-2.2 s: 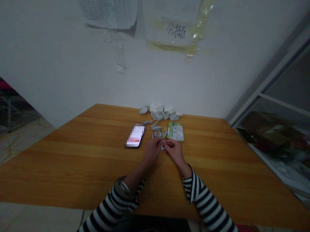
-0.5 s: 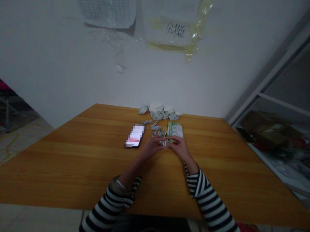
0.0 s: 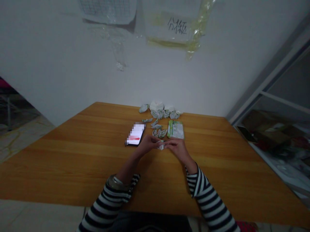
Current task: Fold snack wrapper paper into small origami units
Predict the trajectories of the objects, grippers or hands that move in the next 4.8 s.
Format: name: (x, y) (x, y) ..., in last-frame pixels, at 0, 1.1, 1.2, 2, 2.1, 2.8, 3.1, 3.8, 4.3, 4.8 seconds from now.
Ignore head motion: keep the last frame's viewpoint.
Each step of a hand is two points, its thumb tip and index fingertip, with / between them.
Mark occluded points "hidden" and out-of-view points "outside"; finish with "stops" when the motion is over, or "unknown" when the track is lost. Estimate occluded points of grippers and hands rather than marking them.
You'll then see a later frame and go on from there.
folded printed paper boat: (161, 144) (163, 141) (163, 141) (167, 142) (167, 142) (167, 143) (167, 142) (166, 143) (165, 142) (160, 144)
left hand: (164, 144)/(163, 145) (165, 141)/(164, 140) (165, 141)/(163, 137) (165, 143)/(168, 139) (165, 143)/(168, 139) (163, 141)/(163, 141) (164, 140)/(163, 135) (164, 141)/(163, 141) (165, 141)/(164, 143) (153, 131)/(153, 126)
right hand: (164, 146)/(163, 145) (167, 139)/(167, 142) (166, 139)/(166, 141) (170, 139)/(172, 140) (169, 140)/(172, 141) (168, 141)/(170, 141) (170, 140)/(172, 140) (169, 140)/(171, 140) (167, 141)/(164, 143) (179, 136)/(178, 129)

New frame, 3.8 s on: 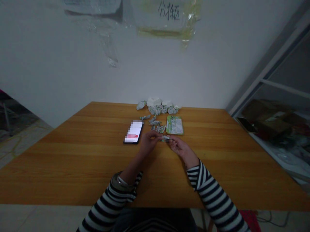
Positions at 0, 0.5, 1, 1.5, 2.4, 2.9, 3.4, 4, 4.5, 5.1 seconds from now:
folded printed paper boat: (165, 139) (164, 138) (156, 141) stops
left hand: (163, 137)/(162, 137) (164, 137)/(162, 139) (151, 128)/(150, 123) (145, 127)/(145, 122) (147, 129)/(147, 127) unknown
right hand: (168, 136)/(170, 136) (165, 137)/(163, 139) (178, 131)/(176, 124) (175, 131)/(172, 125) (183, 120)/(180, 117) (176, 107)/(175, 107) (177, 104)/(176, 105) (175, 101)/(174, 102) unknown

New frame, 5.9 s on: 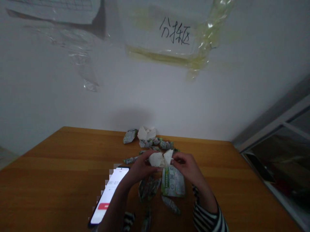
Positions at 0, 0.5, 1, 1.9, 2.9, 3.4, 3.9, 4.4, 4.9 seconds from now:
white folded paper: (161, 159) (162, 161) (162, 160) (165, 164) (161, 159) (159, 153) (164, 130) (159, 134) (160, 134)
left hand: (162, 171)/(160, 156) (164, 171)/(163, 159) (164, 169)/(163, 157) (170, 176)/(168, 165) (170, 166)/(166, 156) (161, 154)/(160, 146) (131, 144)/(128, 141) (132, 144)/(130, 140) (136, 145)/(131, 141)
right hand: (171, 162)/(170, 164) (171, 164)/(170, 167) (171, 163)/(170, 166) (171, 169)/(164, 169) (170, 162)/(167, 163) (167, 163)/(166, 154) (171, 133)/(169, 131) (165, 135)/(161, 133) (172, 146)/(170, 143)

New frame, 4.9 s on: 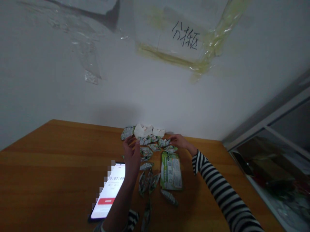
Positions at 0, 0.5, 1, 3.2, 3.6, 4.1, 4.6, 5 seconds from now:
folded printed paper unit: (165, 142) (175, 135) (169, 135) stops
folded printed paper unit: (170, 149) (170, 149) (170, 149) (162, 144) (163, 144) (164, 144) stops
left hand: (138, 141)/(132, 137) (142, 142)/(135, 137) (142, 142)/(135, 136) (143, 154)/(149, 149) (145, 149)/(149, 146) (143, 145)/(146, 140) (135, 184)/(135, 172) (147, 228)/(149, 200)
right hand: (169, 144)/(168, 141) (179, 138)/(178, 137) (176, 137)/(175, 133) (167, 144)/(165, 145) (168, 144)/(167, 144) (169, 145)/(167, 141) (181, 183)/(178, 178) (172, 211)/(168, 198)

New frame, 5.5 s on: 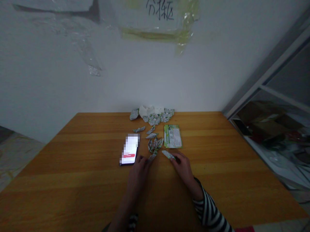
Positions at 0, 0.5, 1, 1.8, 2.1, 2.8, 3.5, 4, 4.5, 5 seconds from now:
folded printed paper boat: (153, 157) (148, 143) hidden hidden hidden hidden hidden hidden hidden hidden
folded printed paper boat: (168, 155) (161, 148) (162, 150) hidden hidden hidden hidden hidden hidden hidden
green and white wrapper sheet: (172, 136) (172, 136) (174, 136) (154, 153) (155, 158) (157, 153) (157, 154) (158, 157) (160, 174) (158, 161)
left hand: (150, 161)/(150, 163) (149, 147)/(148, 141) (148, 148)/(149, 142) (150, 148)/(146, 140) (149, 150)/(146, 140) (152, 149)/(150, 139) (151, 148)/(152, 141) (151, 151)/(156, 144) (159, 161)/(161, 150) (154, 149)/(156, 151)
right hand: (172, 158)/(170, 155) (165, 150)/(163, 144) (179, 150)/(171, 142) (158, 165)/(152, 162) (163, 158)/(160, 156) (162, 155)/(162, 155) (161, 155)/(161, 155) (167, 150)/(168, 147) (160, 164)/(163, 169) (162, 156)/(165, 162)

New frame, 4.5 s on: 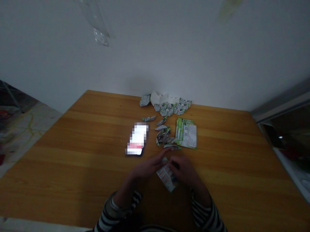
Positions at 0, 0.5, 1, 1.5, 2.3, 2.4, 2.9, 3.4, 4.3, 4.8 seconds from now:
green and white wrapper sheet: (168, 175) (166, 160) (168, 159) (173, 154) (168, 148) (172, 145) stops
left hand: (168, 163)/(172, 149) (164, 147)/(165, 149) (167, 149)/(166, 153) (170, 151)/(170, 157) (159, 143)/(162, 138) (161, 148)/(163, 138) (165, 151)/(164, 150) (165, 148)/(162, 150) (168, 150)/(168, 146) (166, 148)/(166, 147)
right hand: (168, 164)/(170, 169) (171, 155)/(173, 163) (175, 153)/(175, 160) (180, 150)/(180, 157) (175, 154)/(172, 152) (178, 152)/(176, 150) (175, 153)/(176, 158) (174, 152)/(176, 158) stops

